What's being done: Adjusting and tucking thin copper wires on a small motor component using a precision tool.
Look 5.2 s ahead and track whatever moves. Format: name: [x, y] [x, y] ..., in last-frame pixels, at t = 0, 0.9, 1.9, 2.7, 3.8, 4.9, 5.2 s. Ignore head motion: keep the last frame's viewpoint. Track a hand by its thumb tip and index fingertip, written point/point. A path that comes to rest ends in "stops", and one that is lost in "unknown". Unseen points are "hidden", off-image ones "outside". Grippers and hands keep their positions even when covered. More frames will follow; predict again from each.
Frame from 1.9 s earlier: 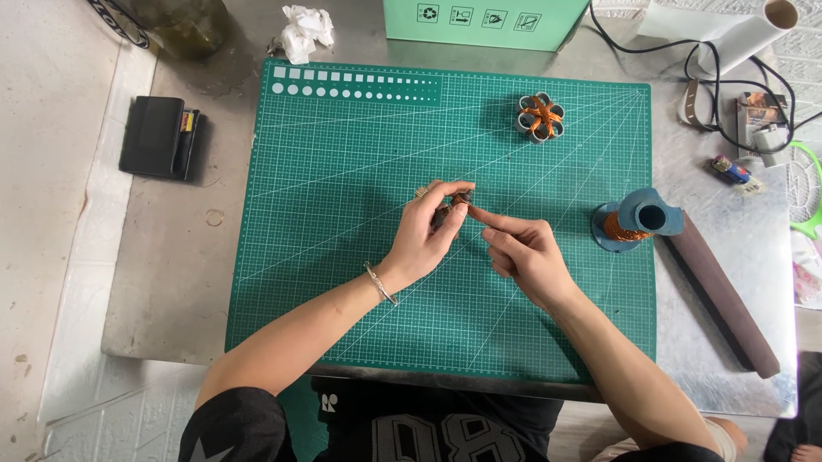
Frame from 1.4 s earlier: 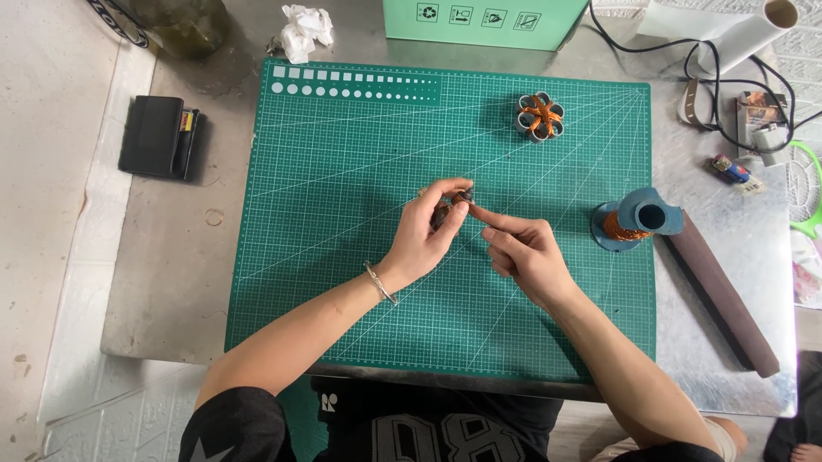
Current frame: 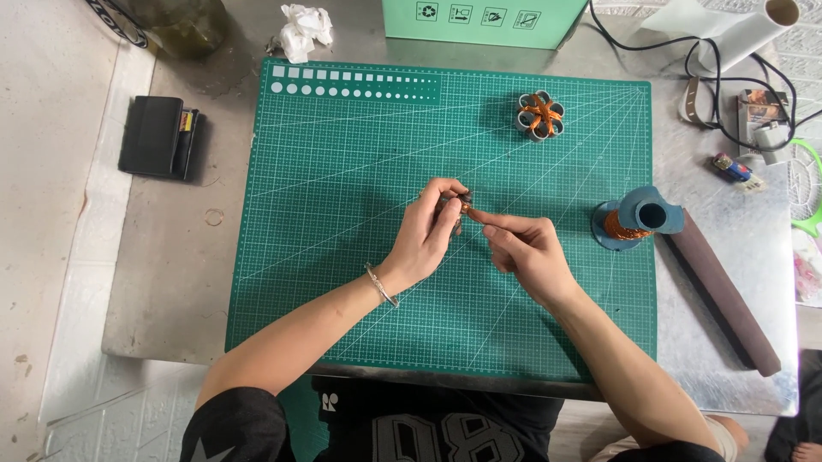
small motor armature with copper windings: [453, 208] [456, 210] [455, 210] [458, 212] [474, 225] [464, 221] [463, 217]
left hand: [457, 199]/[465, 194] [473, 207]/[477, 191] [462, 206]/[476, 199] [458, 204]/[477, 198] [481, 232]/[485, 210] [479, 224]/[475, 203] [480, 219]/[472, 208]

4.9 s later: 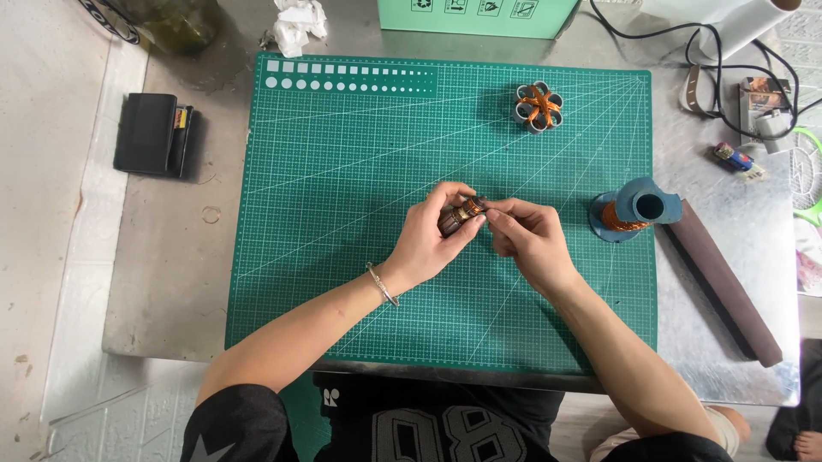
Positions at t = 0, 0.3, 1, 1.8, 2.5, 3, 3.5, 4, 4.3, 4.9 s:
left hand: [478, 218]/[473, 196] [478, 212]/[470, 201] [468, 209]/[474, 192] [467, 208]/[481, 201] [460, 201]/[478, 197] [459, 201]/[474, 194] [463, 202]/[476, 195] stops

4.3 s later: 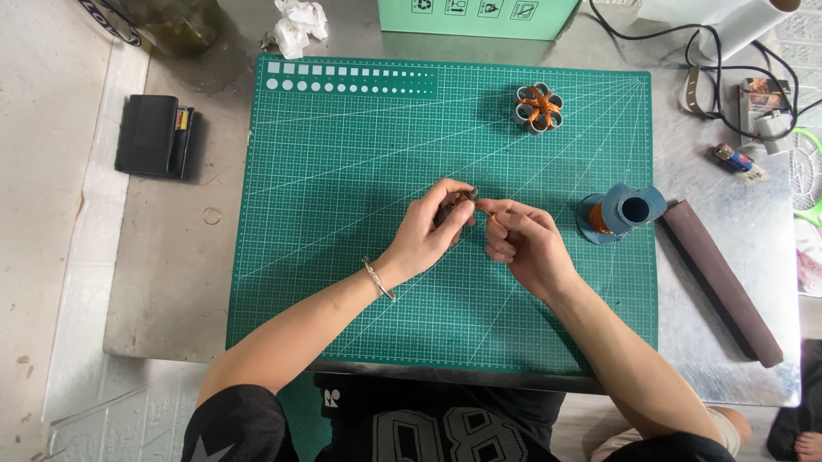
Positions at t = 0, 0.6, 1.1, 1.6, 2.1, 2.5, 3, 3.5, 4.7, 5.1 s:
left hand: [470, 207]/[475, 197] [468, 202]/[469, 211] [466, 200]/[469, 206] [469, 201]/[471, 206] [469, 201]/[472, 205] [470, 202]/[472, 205] [471, 203]/[470, 203] [470, 203]/[472, 202] [468, 202]/[463, 194] [452, 194]/[470, 205]

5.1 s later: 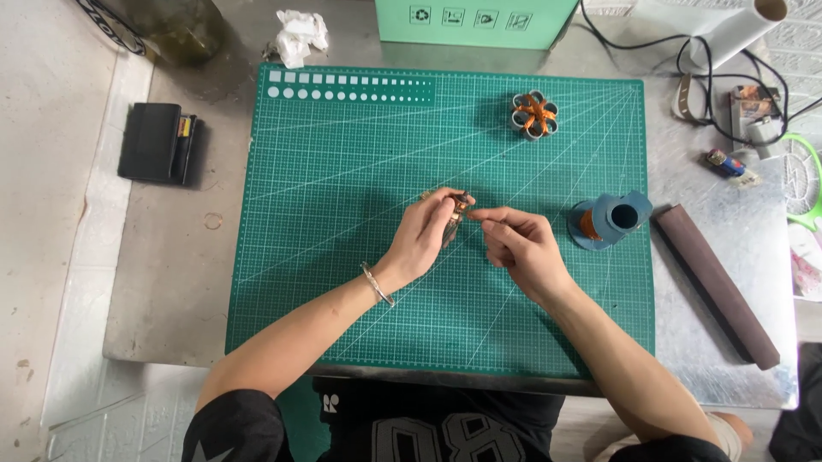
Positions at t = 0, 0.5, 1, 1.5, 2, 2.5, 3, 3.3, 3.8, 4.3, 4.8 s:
left hand: [450, 198]/[467, 210] [451, 197]/[470, 209] [454, 201]/[467, 209] [470, 214]/[468, 204] [468, 212]/[470, 199] [462, 204]/[469, 204] [468, 210]/[469, 209] [463, 206]/[471, 211] [467, 208]/[468, 206] [468, 209]/[464, 203] [458, 203]/[471, 202]

